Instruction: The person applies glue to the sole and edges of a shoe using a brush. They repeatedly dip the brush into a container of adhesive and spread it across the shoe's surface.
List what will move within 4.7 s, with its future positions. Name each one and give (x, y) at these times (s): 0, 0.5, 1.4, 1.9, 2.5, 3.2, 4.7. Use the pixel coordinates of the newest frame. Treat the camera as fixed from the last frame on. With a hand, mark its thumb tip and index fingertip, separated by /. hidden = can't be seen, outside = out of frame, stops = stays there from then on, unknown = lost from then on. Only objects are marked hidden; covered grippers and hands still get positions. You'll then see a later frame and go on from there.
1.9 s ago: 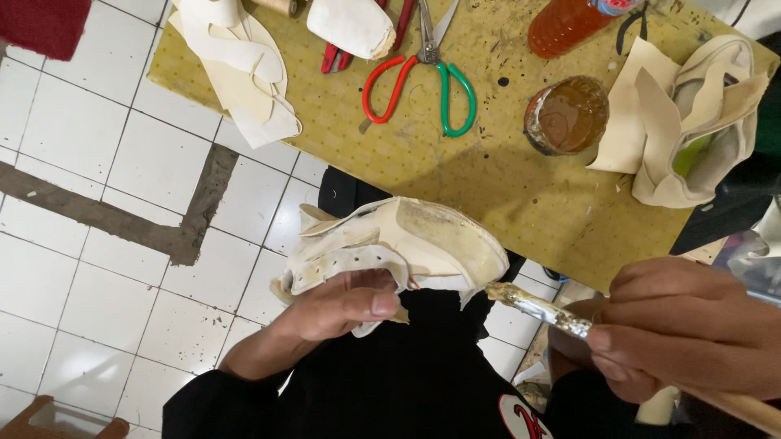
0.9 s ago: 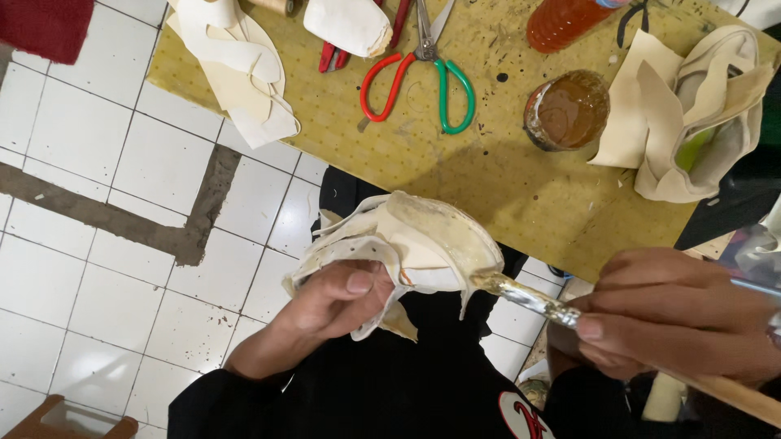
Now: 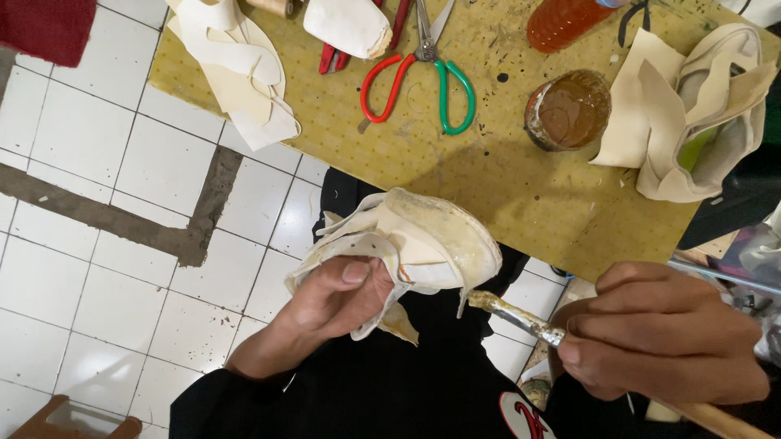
cream shoe with loose flaps: (400, 244) (389, 247) (381, 246) (380, 264) (421, 233) (422, 225) (405, 251)
wooden-handled glue brush: (613, 363) (620, 355) (641, 257) (617, 127) (658, 152) (680, 210) (642, 311)
left hand: (367, 275)/(430, 276) (371, 317)/(383, 307) (360, 328)/(392, 238) (303, 289)/(392, 256) (302, 228)/(428, 228) (323, 268)/(421, 209) (299, 320)/(414, 249)
right hand: (559, 360)/(570, 355) (560, 355)/(582, 339) (627, 248)/(611, 258) (609, 129)/(598, 125) (659, 126)/(631, 154) (724, 196)/(684, 202) (615, 323)/(607, 293)

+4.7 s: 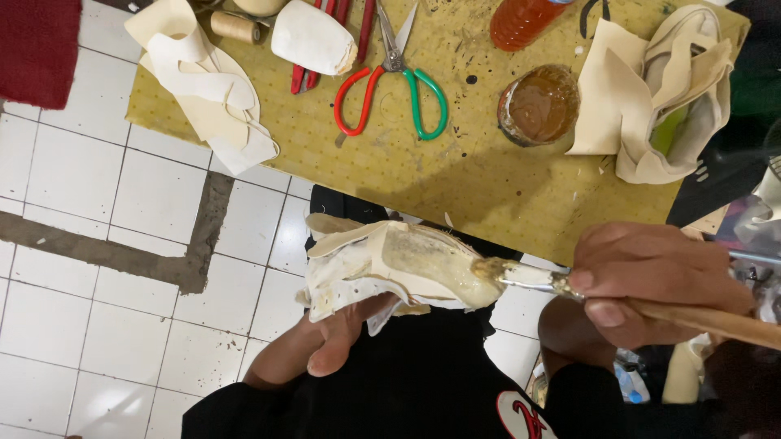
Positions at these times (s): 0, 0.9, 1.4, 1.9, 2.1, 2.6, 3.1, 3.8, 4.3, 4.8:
cream shoe with loose flaps: (393, 262) (406, 250) (415, 250) (415, 253) (404, 257) (389, 262) (394, 264) (402, 243) (410, 241) (423, 236)
wooden-handled glue brush: (620, 301) (618, 328) (617, 335) (624, 335) (620, 330) (619, 305) (631, 329) (623, 302) (476, 266) (475, 293)
left hand: (294, 341)/(401, 259) (284, 297)/(429, 240) (281, 274)/(438, 257) (286, 291)/(435, 237) (292, 337)/(393, 330) (310, 358)/(411, 256) (343, 398)/(410, 256) (279, 273)/(391, 235) (343, 227)/(414, 179) (415, 274)/(430, 250)
right hand: (595, 315)/(586, 287) (584, 328)/(575, 317) (585, 338)/(573, 322) (575, 335)/(575, 317) (577, 334)/(585, 315) (580, 308)/(579, 289) (608, 333)/(585, 321) (587, 310)/(568, 297) (417, 337)/(468, 278) (414, 314)/(464, 300)

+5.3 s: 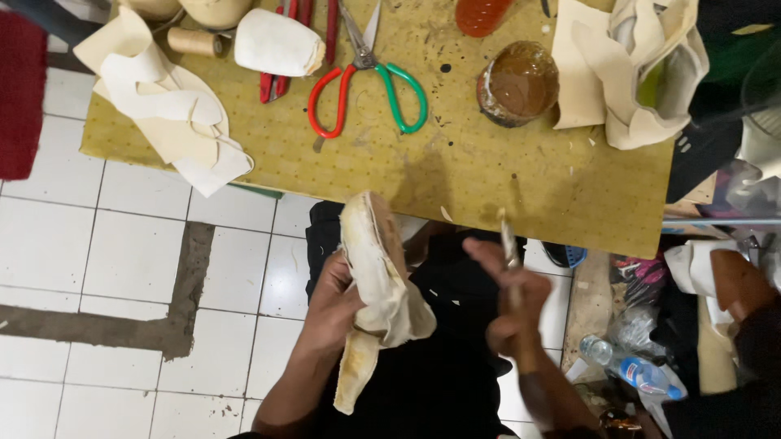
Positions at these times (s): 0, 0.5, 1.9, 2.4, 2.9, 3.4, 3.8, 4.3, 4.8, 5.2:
cream shoe with loose flaps: (378, 274) (413, 248) (421, 246) (416, 244) (409, 245) (406, 243) (404, 242) (401, 253) (404, 253) (398, 248)
wooden-handled glue brush: (514, 278) (588, 81) (554, 290) (567, 302) (541, 325) (524, 315) (525, 325) (563, 294) (558, 300) (533, 314)
left hand: (384, 295)/(390, 274) (425, 260)/(426, 257) (430, 275)/(432, 270) (425, 277)/(426, 272) (428, 279)/(417, 268) (428, 282)/(412, 277) (430, 283)/(414, 263) (424, 295)/(419, 282) (426, 299)/(417, 284) (432, 290)/(409, 270)
right hand: (511, 335)/(510, 297) (576, 86)/(565, 90) (536, 305)/(539, 280) (534, 312)/(538, 304) (514, 329)/(514, 315) (509, 340)/(509, 314) (512, 336)/(508, 316) (551, 305)/(550, 297) (537, 317)/(537, 297) (520, 339)/(518, 314)

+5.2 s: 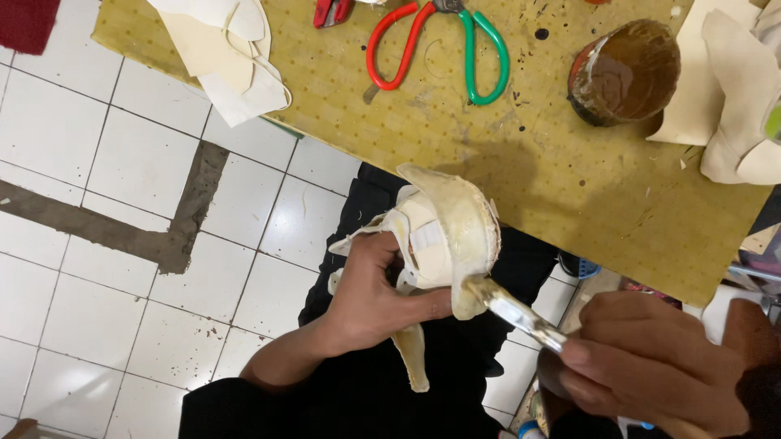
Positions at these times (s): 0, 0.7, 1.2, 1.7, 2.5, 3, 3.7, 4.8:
cream shoe with loose flaps: (439, 241) (429, 237) (421, 241) (416, 251) (421, 248) (416, 239) (427, 253) (433, 261)
wooden-handled glue brush: (586, 363) (555, 367) (613, 361) (735, 103) (763, 201) (756, 196) (680, 266) (622, 384)
left hand: (469, 301)/(446, 270) (460, 295)/(401, 285) (460, 307)/(440, 277) (452, 314)/(443, 278) (431, 311)/(430, 266) (422, 284)/(421, 272) (458, 302)/(455, 273) (466, 308)/(456, 282)
right hand: (560, 385)/(568, 358) (547, 387)/(547, 368) (587, 382)/(580, 346) (709, 92)/(713, 105) outside (760, 226)/(745, 196) (758, 272)/(708, 253) (590, 383)/(582, 367)

